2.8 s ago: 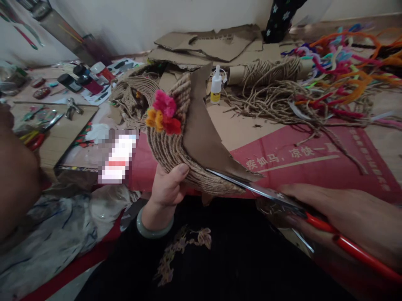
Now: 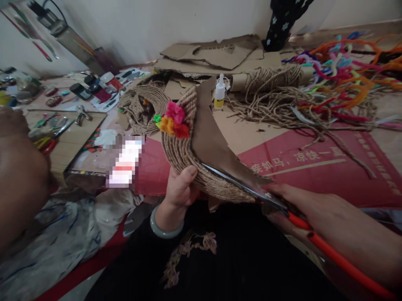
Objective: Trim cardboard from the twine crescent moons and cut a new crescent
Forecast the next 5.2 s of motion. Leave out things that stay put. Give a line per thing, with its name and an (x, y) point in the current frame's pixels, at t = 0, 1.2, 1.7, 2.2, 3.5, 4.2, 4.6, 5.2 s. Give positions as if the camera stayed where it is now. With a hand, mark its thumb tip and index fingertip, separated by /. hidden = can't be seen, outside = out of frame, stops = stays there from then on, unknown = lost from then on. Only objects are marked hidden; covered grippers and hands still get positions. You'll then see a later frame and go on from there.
twine crescent with pink, orange and red flowers: (185, 157) (182, 156) (183, 161) (190, 164) (190, 163) (194, 166) (199, 158) (206, 150)
scissors with red and yellow handles: (281, 207) (281, 207) (277, 208) hidden (286, 217) (283, 216) (279, 202) (274, 184)
left hand: (195, 165)/(197, 151) (194, 164)/(192, 152) (192, 167)/(193, 158) (199, 170)/(201, 157) (194, 166)/(203, 155) (199, 167)/(207, 154) (202, 155)/(208, 145) (207, 143)/(213, 139)
right hand: (265, 212)/(261, 203) (265, 211)/(260, 205) (277, 206)/(260, 201) unknown

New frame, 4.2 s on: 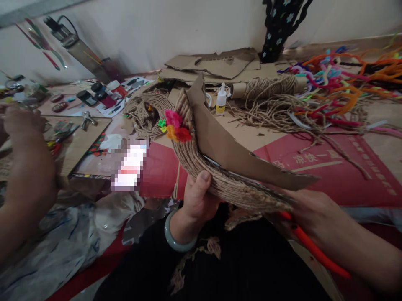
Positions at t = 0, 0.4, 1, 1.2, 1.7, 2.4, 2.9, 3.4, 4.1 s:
twine crescent with pink, orange and red flowers: (201, 167) (205, 160) (211, 152) (210, 153) (210, 159) (208, 156) (208, 157) (209, 159) (210, 162)
scissors with red and yellow handles: (286, 216) (282, 202) (276, 185) (277, 186) (282, 193) (270, 190) (269, 191) (272, 191) (275, 193)
left hand: (207, 167)/(212, 156) (209, 156)/(213, 148) (211, 145)/(217, 142) (213, 147)/(219, 145) (210, 149)/(222, 146) (207, 148)/(215, 138) (209, 147)/(222, 145) (209, 150)/(216, 140) (213, 156)/(217, 150)
right hand: (277, 206)/(268, 209) (271, 196)/(252, 183) (261, 181)/(255, 174) (266, 181)/(257, 171) (275, 183)/(270, 189) (271, 184)/(255, 169) (269, 187)/(260, 188) (268, 184)/(258, 180) (275, 190)/(258, 187)

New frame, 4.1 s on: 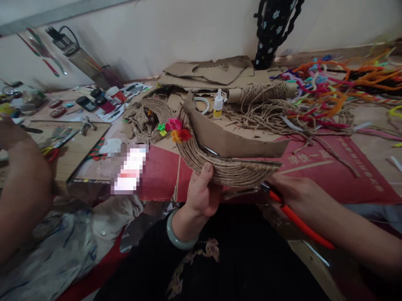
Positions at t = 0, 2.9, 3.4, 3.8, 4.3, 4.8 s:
twine crescent with pink, orange and red flowers: (209, 164) (225, 132) (226, 133) (230, 136) (233, 136) (230, 134)
scissors with red and yellow handles: (271, 192) hidden (346, 183) (339, 187) (336, 186) (336, 185)
left hand: (211, 158)/(216, 153) (217, 147)/(219, 147) (221, 148)/(220, 150) (224, 152)/(232, 154) (226, 152)/(234, 153) (216, 115)/(214, 116)

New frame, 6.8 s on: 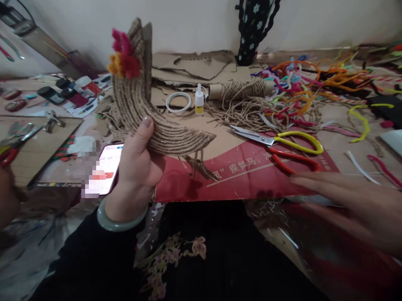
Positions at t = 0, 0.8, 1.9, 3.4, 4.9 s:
twine crescent with pink, orange and red flowers: (143, 117) (227, 94) (238, 101) (216, 91) (209, 96)
left hand: (153, 115)/(154, 112) (211, 108)/(209, 97) (212, 120)/(206, 105) (177, 86)/(180, 97) (192, 96)/(190, 104)

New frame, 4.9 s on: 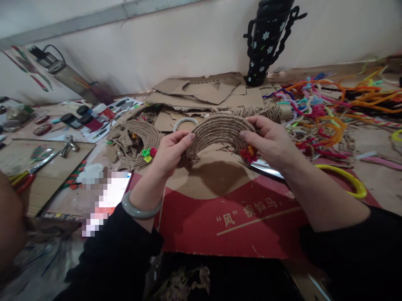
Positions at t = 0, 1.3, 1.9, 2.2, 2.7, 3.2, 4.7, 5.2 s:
twine crescent with pink, orange and red flowers: (219, 130) (198, 140) (193, 142) (199, 137) (200, 142) (192, 144) (193, 141) (188, 140)
scissors with red and yellow handles: (295, 175) (295, 175) (295, 175) (295, 175) (295, 175) (295, 175) (327, 184) (280, 150)
left hand: (199, 133)/(197, 137) (227, 146)/(226, 146) (227, 143)/(224, 148) (230, 139)/(231, 144) (230, 146)/(230, 146) (221, 143)/(215, 143) (214, 140)/(210, 145) (205, 137)/(207, 141)
right hand: (236, 134)/(235, 127) (223, 147)/(222, 138) (226, 145)/(224, 137) (230, 142)/(226, 134) (229, 142)/(225, 136) (228, 143)/(222, 143) (336, 206)/(328, 188) (247, 171)/(248, 139)

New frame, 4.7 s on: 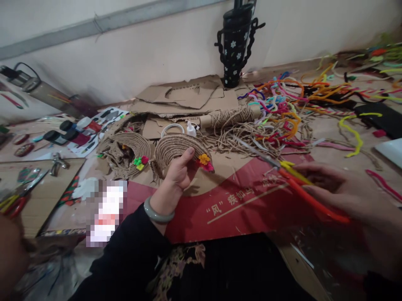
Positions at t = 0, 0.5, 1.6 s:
scissors with red and yellow handles: (284, 170) (240, 151) (226, 163)
right hand: (292, 186)/(288, 172) (223, 168)/(224, 141) (218, 180)/(214, 155)

